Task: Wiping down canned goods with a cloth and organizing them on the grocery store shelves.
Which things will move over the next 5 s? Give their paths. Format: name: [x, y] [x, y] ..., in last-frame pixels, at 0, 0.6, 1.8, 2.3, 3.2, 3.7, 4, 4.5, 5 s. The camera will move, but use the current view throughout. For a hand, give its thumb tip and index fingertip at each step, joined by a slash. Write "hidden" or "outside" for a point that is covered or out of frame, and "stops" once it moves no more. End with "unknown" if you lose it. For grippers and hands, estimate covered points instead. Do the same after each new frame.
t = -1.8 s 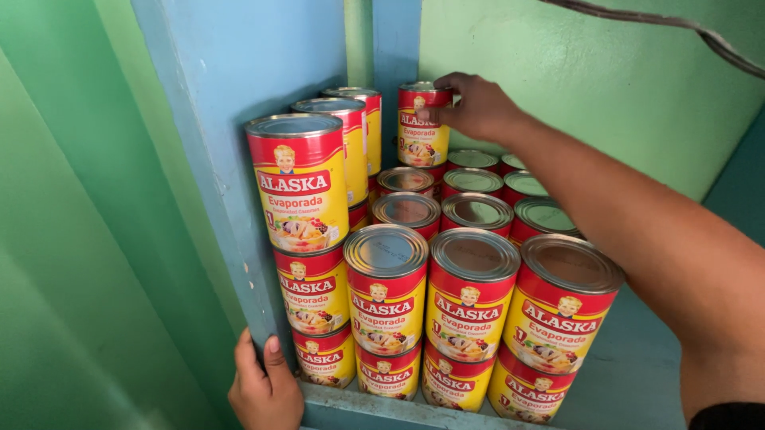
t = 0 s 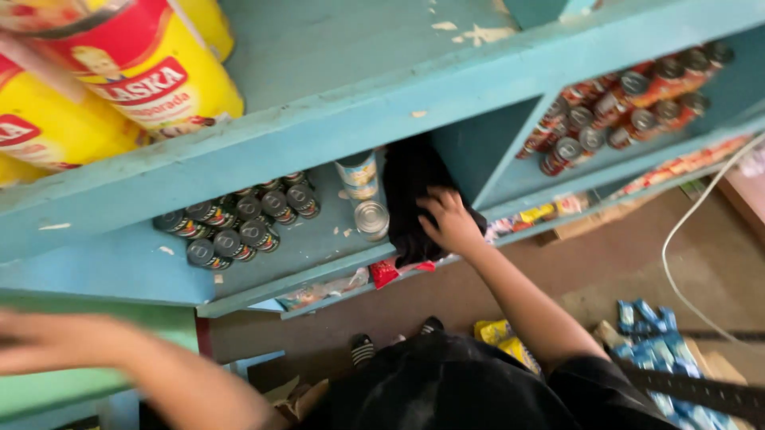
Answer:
red and yellow Alaska milk can: hidden hidden [363, 299] [323, 302] [318, 291] [315, 310] [322, 309] [320, 301] [335, 305]
black cloth: [421, 203] [409, 207] [409, 207] [404, 210] [392, 265] [357, 311] [369, 296] [377, 268] [380, 282]
right hand: [423, 217]/[421, 199] [353, 143]/[348, 113] [384, 298]/[384, 288] [416, 226]/[422, 214] [421, 253]/[441, 208] [349, 312]/[350, 286] [336, 312]/[351, 294] [329, 299]/[358, 296] [332, 300]/[361, 296]

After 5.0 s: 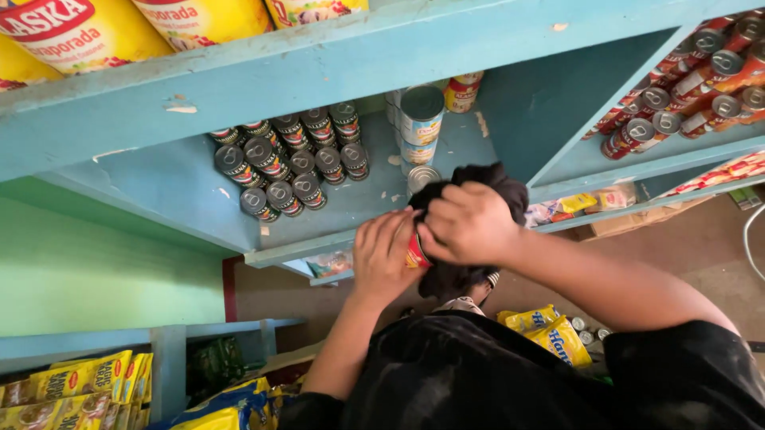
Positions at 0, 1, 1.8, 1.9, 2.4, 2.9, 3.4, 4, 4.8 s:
red and yellow Alaska milk can: [411, 245] [395, 239] [401, 241] [392, 234] [401, 242] [399, 232] [383, 227] [394, 232] [399, 236]
black cloth: [473, 221] [465, 216] [453, 246] [453, 244] [451, 236] [448, 242] [462, 239] [454, 232] [459, 237]
left hand: [431, 246]/[419, 209] [421, 248]/[405, 210] [419, 238]/[405, 209] [414, 238]/[398, 204] [414, 235]/[403, 207] [418, 232]/[406, 207] [408, 230]/[361, 206] [416, 234]/[396, 213] [422, 247]/[404, 216]
right hand: [419, 233]/[446, 236] [409, 250]/[433, 243] [407, 214]/[437, 217] [408, 225]/[436, 225] [407, 228]/[437, 230] [416, 221]/[445, 225] [451, 198]/[468, 198] [419, 238]/[429, 231] [423, 238]/[435, 233]

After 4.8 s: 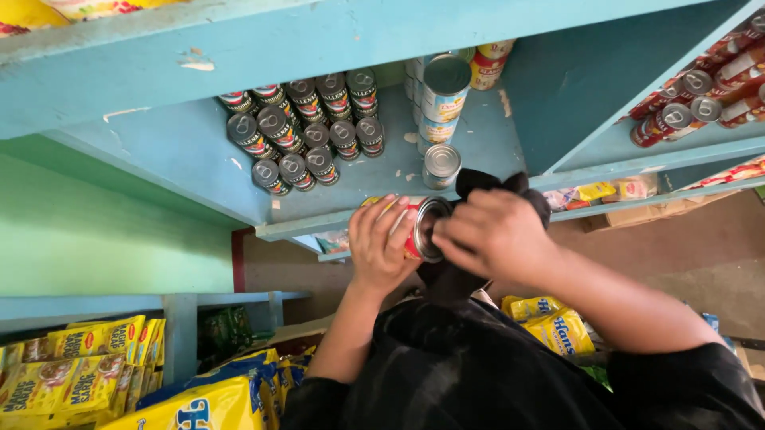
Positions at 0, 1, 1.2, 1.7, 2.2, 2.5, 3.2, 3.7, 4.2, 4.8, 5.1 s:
red and yellow Alaska milk can: [410, 228] [408, 224] [412, 224] [411, 224] [414, 219] [416, 220] [396, 222] [426, 234] [404, 222] [395, 214] [388, 211]
black cloth: [476, 233] [477, 238] [459, 262] [458, 262] [464, 248] [462, 246] [477, 197] [462, 223] [450, 193] [459, 193] [443, 197]
left hand: [432, 241]/[416, 208] [419, 227]/[411, 209] [424, 227]/[422, 208] [431, 233]/[417, 206] [433, 227]/[424, 200] [433, 225]/[424, 193] [406, 235]/[366, 179] [407, 215]/[401, 188] [406, 209]/[390, 186] [392, 205]/[380, 184] [379, 192]/[378, 182]
right hand: [436, 232]/[448, 227] [439, 240]/[444, 233] [429, 244]/[438, 239] [432, 233]/[447, 229] [435, 231]/[448, 225] [447, 201]/[453, 192] [516, 156]/[511, 156] [446, 200]/[446, 178] [412, 227]/[416, 204] [404, 243]/[411, 222] [411, 269]/[410, 235]

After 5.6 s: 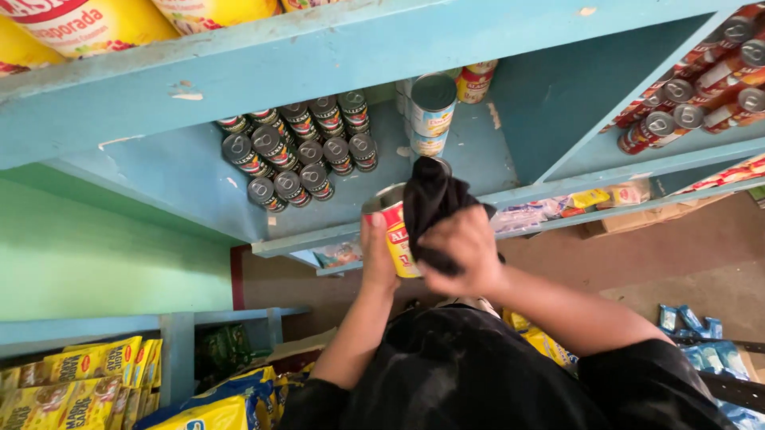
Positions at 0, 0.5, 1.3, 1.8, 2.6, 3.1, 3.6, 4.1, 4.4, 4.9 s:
red and yellow Alaska milk can: [397, 232] [384, 224] [387, 224] [389, 224] [394, 239] [390, 231] [404, 242] [421, 251] [401, 239] [412, 246]
black cloth: [438, 213] [440, 228] [425, 261] [438, 231] [436, 265] [436, 256] [443, 270] [461, 258] [442, 267] [451, 263]
left hand: [376, 216]/[384, 202] [354, 217]/[362, 199] [393, 227]/[371, 197] [390, 236]/[365, 198] [382, 245]/[377, 205] [375, 237]/[370, 197] [389, 248]/[388, 204] [410, 265]/[404, 208] [383, 257]/[380, 199] [397, 261]/[397, 202]
right hand: [419, 258]/[422, 233] [412, 277]/[411, 244] [406, 256]/[410, 222] [403, 278]/[410, 251] [429, 258]/[437, 235] [417, 268]/[424, 240] [439, 252]/[447, 225] [459, 235]/[467, 211] [432, 266]/[443, 239] [443, 252]/[453, 228]

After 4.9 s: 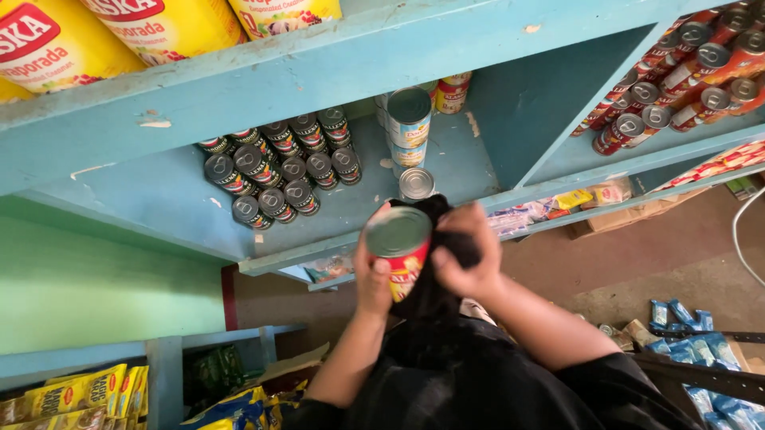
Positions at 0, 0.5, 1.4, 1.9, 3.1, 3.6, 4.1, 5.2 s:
red and yellow Alaska milk can: [400, 250] [412, 267] [406, 251] [402, 244] [407, 255] [412, 245] [409, 255] [381, 235]
black cloth: [440, 265] [452, 254] [447, 254] [438, 257] [448, 255] [450, 250] [452, 259] [422, 269]
left hand: [385, 265]/[385, 208] [402, 287]/[395, 215] [390, 250]/[383, 215] [392, 259]/[376, 199] [408, 269]/[380, 218] [408, 248]/[385, 202] [403, 263]/[379, 214] [364, 250]/[351, 198]
right hand: [432, 254]/[440, 230] [447, 235]/[456, 211] [440, 216]/[449, 199] [440, 225]/[452, 206] [444, 219]/[451, 203] [452, 208]/[461, 195] [449, 224]/[455, 207] [420, 254]/[435, 234]

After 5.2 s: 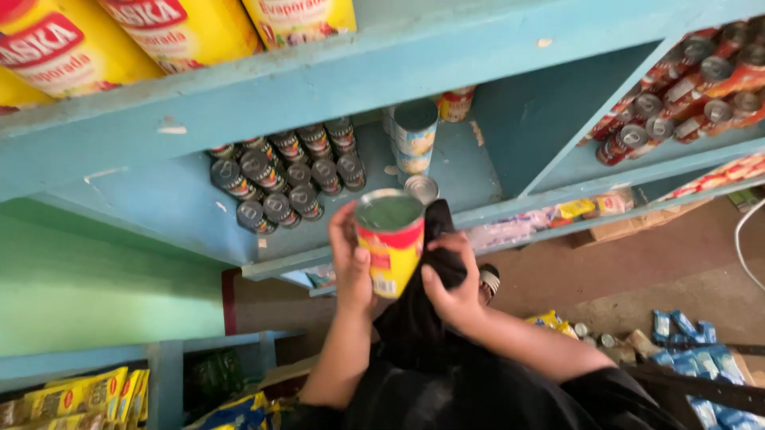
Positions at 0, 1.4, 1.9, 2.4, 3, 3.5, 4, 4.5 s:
red and yellow Alaska milk can: [390, 241] [405, 241] [398, 246] [405, 247] [407, 241] [393, 235] [396, 239] [394, 243]
black cloth: [428, 277] [435, 268] [435, 278] [442, 269] [445, 256] [431, 266] [430, 274] [434, 264]
left hand: [373, 255]/[361, 204] [404, 250]/[385, 216] [385, 249]/[371, 214] [405, 251]/[377, 211] [404, 261]/[380, 211] [374, 231]/[378, 208] [391, 243]/[374, 219] [372, 238]/[382, 217]
right hand: [427, 262]/[442, 243] [429, 261]/[450, 245] [431, 245]/[448, 228] [442, 226]/[456, 210] [444, 221]/[460, 205] [424, 256]/[441, 236] [421, 254]/[438, 234] [427, 233]/[440, 216]

